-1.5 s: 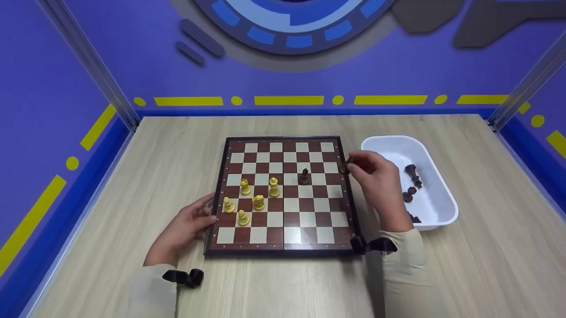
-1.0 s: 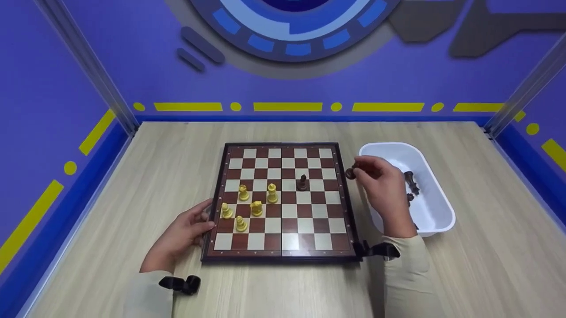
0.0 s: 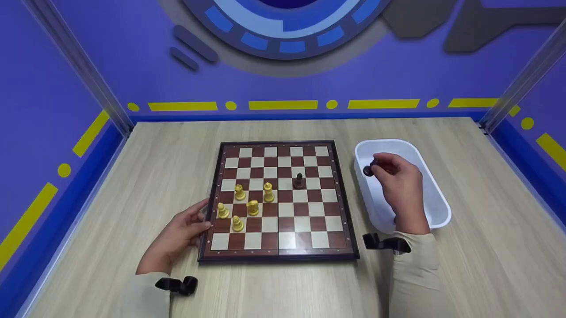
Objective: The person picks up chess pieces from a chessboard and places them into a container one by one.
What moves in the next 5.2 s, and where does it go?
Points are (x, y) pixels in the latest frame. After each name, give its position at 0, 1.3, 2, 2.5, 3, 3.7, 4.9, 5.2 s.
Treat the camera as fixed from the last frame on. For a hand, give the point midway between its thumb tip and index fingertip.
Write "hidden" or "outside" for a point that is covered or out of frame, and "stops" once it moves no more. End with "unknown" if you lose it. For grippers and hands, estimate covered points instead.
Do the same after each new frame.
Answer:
dark brown chess piece: (370, 169) (390, 212) stops
right hand: (376, 165) (385, 163) (369, 164) (356, 166) (344, 168) (321, 168) (303, 178) (300, 179)

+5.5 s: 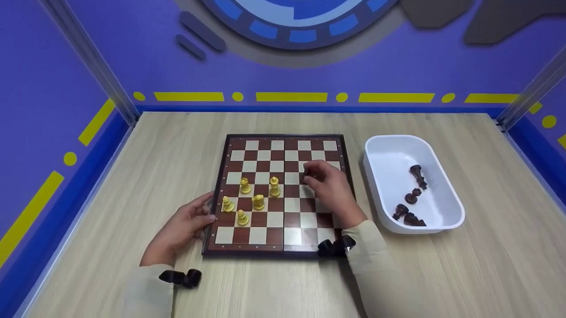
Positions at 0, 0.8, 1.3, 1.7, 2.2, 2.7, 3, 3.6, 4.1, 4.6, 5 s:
dark brown chess pawn: (306, 177) (306, 177) (307, 177) (312, 171) (320, 169) (329, 170) (337, 169) (358, 163) (375, 161) (389, 160) (398, 163)
right hand: (308, 175) (310, 174) (312, 171) (316, 168) (324, 166) (334, 166) (342, 164) (363, 158) (381, 156) (395, 155) (404, 158)

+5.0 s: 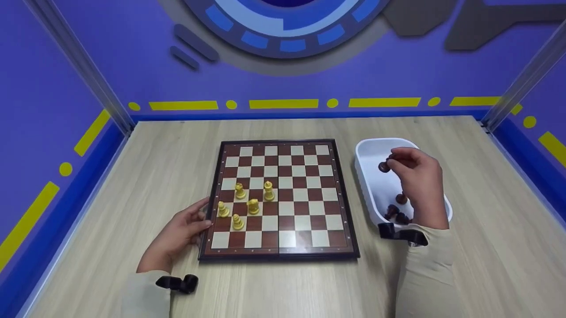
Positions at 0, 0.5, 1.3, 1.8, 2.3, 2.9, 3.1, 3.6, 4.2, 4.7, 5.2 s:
dark brown chess pawn: (386, 165) (385, 187) stops
right hand: (392, 160) (393, 158) (374, 159) (363, 161) (347, 163) (326, 168) (320, 169) (306, 175) (286, 184) (275, 190) (269, 191)

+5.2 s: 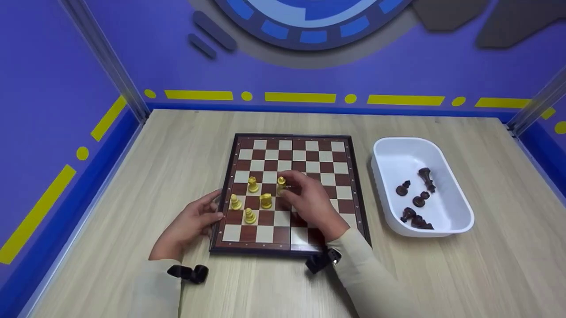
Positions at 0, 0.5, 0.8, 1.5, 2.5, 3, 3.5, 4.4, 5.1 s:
tall cream chess queen: (281, 186) (283, 187) (285, 185) (301, 175) (327, 165) (348, 159) (369, 155) (401, 154) (423, 159)
right hand: (282, 186) (284, 188) (286, 185) (302, 175) (329, 163) (350, 156) (372, 151) (403, 148) (428, 150)

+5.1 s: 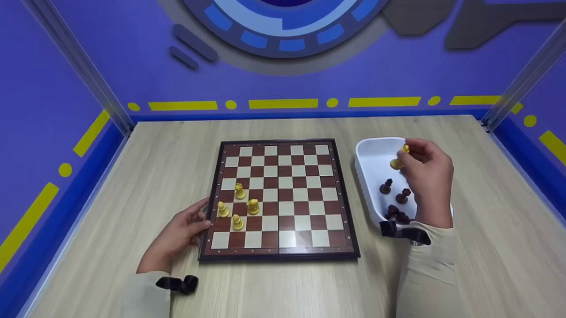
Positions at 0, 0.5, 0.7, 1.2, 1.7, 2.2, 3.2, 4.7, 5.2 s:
tall cream chess queen: (401, 157) (378, 205) stops
right hand: (405, 149) (402, 147) (397, 148) (381, 149) (358, 154) (339, 159) (303, 174) (266, 199) (256, 207)

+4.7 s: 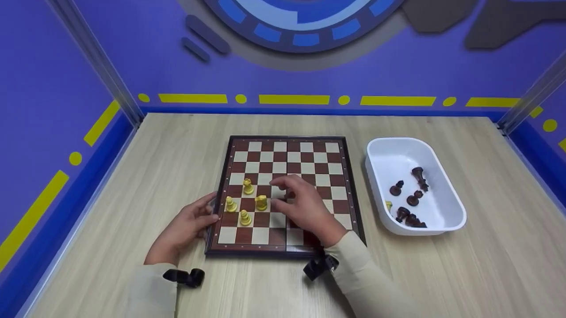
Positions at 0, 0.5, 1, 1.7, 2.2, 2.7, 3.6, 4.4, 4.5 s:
cream chess knight: (261, 203) (261, 203) (261, 204) (261, 204) (265, 199) (270, 197) (280, 191) (296, 183) (298, 182)
right hand: (274, 195) (264, 203) (263, 204) (263, 204) (267, 200) (271, 197) (281, 191) (297, 183) (299, 182)

